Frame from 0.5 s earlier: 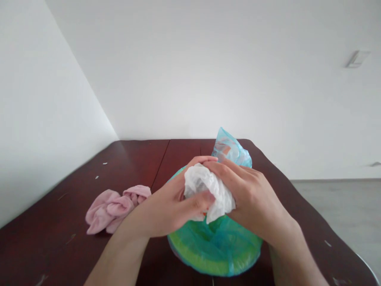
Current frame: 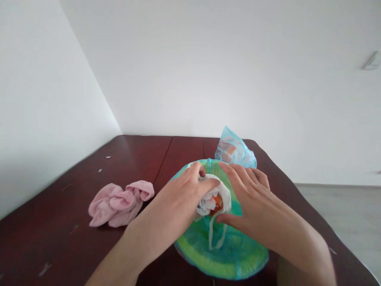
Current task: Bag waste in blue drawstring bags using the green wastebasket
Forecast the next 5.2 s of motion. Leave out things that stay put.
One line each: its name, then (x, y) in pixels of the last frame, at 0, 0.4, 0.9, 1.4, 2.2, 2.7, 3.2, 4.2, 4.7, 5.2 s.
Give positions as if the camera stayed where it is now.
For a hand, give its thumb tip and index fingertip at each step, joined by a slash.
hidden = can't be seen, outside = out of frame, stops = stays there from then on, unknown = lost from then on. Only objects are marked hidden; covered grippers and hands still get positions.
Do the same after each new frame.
crumpled white and orange plastic bag: (212, 200) (210, 214) (209, 215) (215, 212) (215, 212) (215, 212) (215, 212) (215, 212) (215, 212) (219, 212)
blue bag with red drawstring: (220, 234) (220, 234) (220, 234) (220, 234) (219, 216) (223, 207) (223, 210) (224, 211) (224, 214) hidden
left hand: (199, 200)/(221, 187) (211, 200)/(206, 203) (194, 159)/(195, 159) (202, 162)/(196, 161) (196, 166)/(198, 160) (199, 158)/(205, 151) (195, 158)/(204, 147) (182, 163)/(176, 172) (178, 175)/(179, 173) (145, 138)/(160, 117)
right hand: (220, 206)/(215, 171) (221, 217)/(203, 199) (222, 222)/(211, 213) (222, 158)/(219, 169) (218, 161)/(224, 162) (230, 150)/(234, 152) (230, 155)/(232, 155) (247, 168)/(251, 169) (256, 173)/(275, 182) (265, 146)/(257, 148)

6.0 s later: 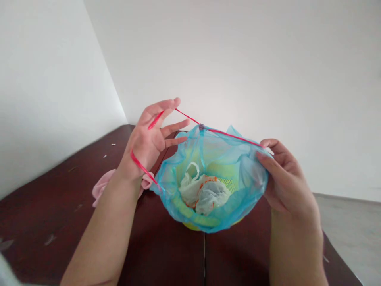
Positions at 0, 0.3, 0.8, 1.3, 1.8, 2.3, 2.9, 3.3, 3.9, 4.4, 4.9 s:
crumpled white and orange plastic bag: (205, 194) (206, 188) (199, 186) (198, 194) hidden hidden hidden hidden hidden hidden hidden
blue bag with red drawstring: (211, 180) (211, 172) (201, 177) (201, 177) (214, 176) (213, 176) (207, 178) (210, 185) (214, 185) (210, 196) (206, 208)
left hand: (142, 124)/(173, 105) (132, 100)/(174, 110) (132, 97)/(165, 107) (126, 96)/(151, 102) (132, 99)/(155, 104) (156, 107)/(163, 106) (171, 120)/(181, 116) (127, 101)/(158, 125) (140, 108)/(152, 113) (234, 225)/(225, 148) (229, 173)/(220, 193)

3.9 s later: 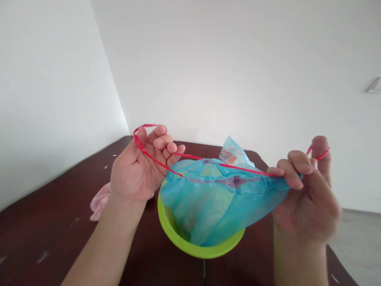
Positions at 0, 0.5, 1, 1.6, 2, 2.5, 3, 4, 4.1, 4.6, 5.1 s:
blue bag with red drawstring: (213, 199) (209, 210) (206, 222) (206, 219) (205, 219) (221, 208) (236, 229) (211, 202) (208, 199) (201, 196) (205, 211)
left hand: (146, 126)/(157, 131) (233, 239)/(223, 162) (227, 187)/(219, 207) (216, 171)/(221, 180) (205, 162)/(221, 168) (217, 217)/(217, 214) (225, 248)/(210, 247) (199, 205)/(187, 216) (184, 183)/(180, 197) (186, 159)/(180, 157) (201, 190)/(204, 183)
right hand: (303, 159)/(323, 142) (225, 206)/(205, 190) (217, 210)/(202, 179) (226, 187)/(230, 194) (224, 203)/(231, 207) unknown

